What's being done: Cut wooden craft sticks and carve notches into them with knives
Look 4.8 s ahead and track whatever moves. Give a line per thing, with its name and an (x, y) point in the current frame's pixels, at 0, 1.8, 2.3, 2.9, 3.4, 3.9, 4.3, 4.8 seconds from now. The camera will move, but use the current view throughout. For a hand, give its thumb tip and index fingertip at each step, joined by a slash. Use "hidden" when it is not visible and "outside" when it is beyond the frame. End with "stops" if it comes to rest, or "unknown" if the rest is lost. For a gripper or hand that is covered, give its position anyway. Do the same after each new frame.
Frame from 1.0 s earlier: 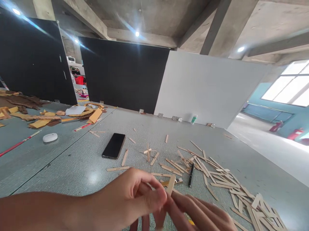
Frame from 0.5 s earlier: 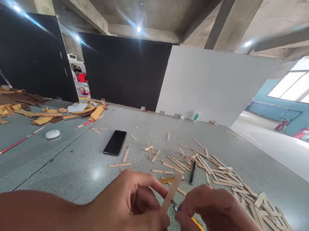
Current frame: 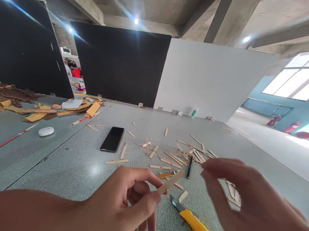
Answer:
wooden craft stick with marked notch: (167, 185) (156, 211) (149, 219) (155, 222) (153, 223) stops
large yellow utility knife: (192, 219) (192, 217) (202, 220) (193, 230) (188, 227) (184, 230) outside outside
left hand: (171, 191)/(166, 196) (159, 212)/(149, 216) (150, 226)/(149, 213) outside/(165, 213) outside/(165, 214) outside/(167, 213) outside/(163, 217) outside/(163, 219)

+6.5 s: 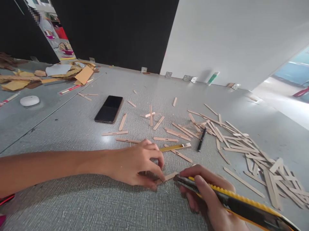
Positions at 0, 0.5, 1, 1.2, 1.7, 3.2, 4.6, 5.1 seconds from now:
wooden craft stick with marked notch: (165, 179) (160, 182) (160, 185) (160, 184) (161, 184) (160, 189) (155, 206) (155, 206)
large yellow utility knife: (237, 204) (212, 206) (207, 202) (208, 201) (214, 204) (216, 212) (208, 190) (207, 182)
black pen: (201, 139) (201, 139) (201, 139) (201, 139) (201, 139) (201, 139) (243, 137) outside
left hand: (159, 188)/(163, 183) (159, 210)/(171, 183) (162, 212)/(176, 182) (162, 213)/(175, 182) (162, 212)/(173, 183) (171, 205)/(180, 158) (230, 230)/(197, 198) (235, 220)/(197, 192)
right hand: (191, 170)/(180, 181) (172, 181)/(173, 194) (171, 177)/(172, 190) (169, 179)/(171, 191) (169, 178)/(173, 194) (167, 184)/(169, 197) (252, 138)/(234, 126) outside

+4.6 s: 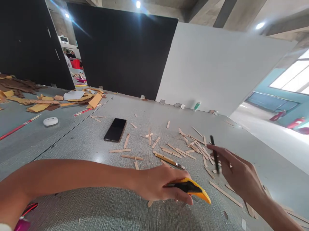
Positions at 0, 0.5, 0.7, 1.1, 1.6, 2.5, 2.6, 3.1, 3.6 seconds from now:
large yellow utility knife: (187, 187) (188, 183) (188, 182) (184, 180) (181, 177) (180, 175) (179, 176) (180, 177) (176, 169)
black pen: (215, 155) (255, 158) (254, 159) (289, 156) (262, 152) (258, 148) (230, 151) (274, 146) (241, 149)
left hand: (198, 209)/(182, 195) (201, 202)/(182, 191) (198, 199)/(181, 190) (195, 197)/(180, 189) (192, 193)/(178, 186) (192, 194)/(176, 185) (190, 191)/(176, 185) (191, 192)/(177, 187) (189, 176)/(177, 178)
right hand: (219, 155)/(207, 146) (235, 135)/(235, 157) (247, 127)/(249, 169) (233, 127)/(243, 167) (233, 116)/(241, 160) (215, 121)/(230, 160) (210, 123)/(229, 161) (203, 123)/(217, 150) (214, 128)/(222, 156)

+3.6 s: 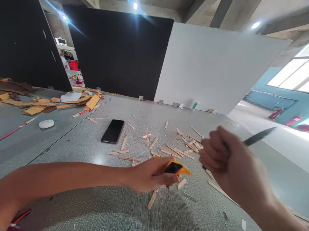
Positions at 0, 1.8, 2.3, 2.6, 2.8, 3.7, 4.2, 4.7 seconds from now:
wooden craft stick with marked notch: (155, 194) (171, 191) (169, 190) (168, 189) (168, 193) (157, 201) stops
large yellow utility knife: (171, 169) (138, 172) stops
black pen: (237, 147) (193, 177) stops
slim gold craft knife: (157, 155) (157, 155) (157, 155) (157, 155) (157, 155) (172, 156) (195, 183) (216, 201)
left hand: (186, 176)/(174, 178) (173, 200)/(150, 211) unknown

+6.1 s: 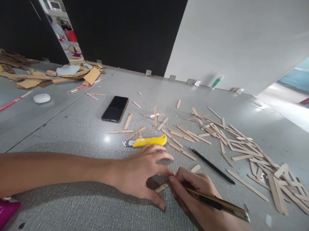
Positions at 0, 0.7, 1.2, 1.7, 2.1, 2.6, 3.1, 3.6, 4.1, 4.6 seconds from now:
slim gold craft knife: (212, 202) (211, 206) (211, 205) (211, 198) (212, 202) (212, 211) (213, 208) (215, 207) (213, 211) (213, 213)
left hand: (165, 213)/(175, 182) (167, 218)/(179, 185) (166, 217)/(177, 187) (168, 217)/(175, 188) (168, 220)/(175, 189) (170, 218)/(176, 189) (170, 219)/(175, 190) (168, 223)/(180, 187) (171, 223)/(177, 181) (171, 224)/(177, 180)
right hand: (168, 177)/(179, 197) (165, 181)/(177, 201) (166, 175)/(173, 201) (168, 174)/(173, 200) (168, 172)/(172, 202) (165, 172)/(171, 204) (166, 174)/(172, 205) stops

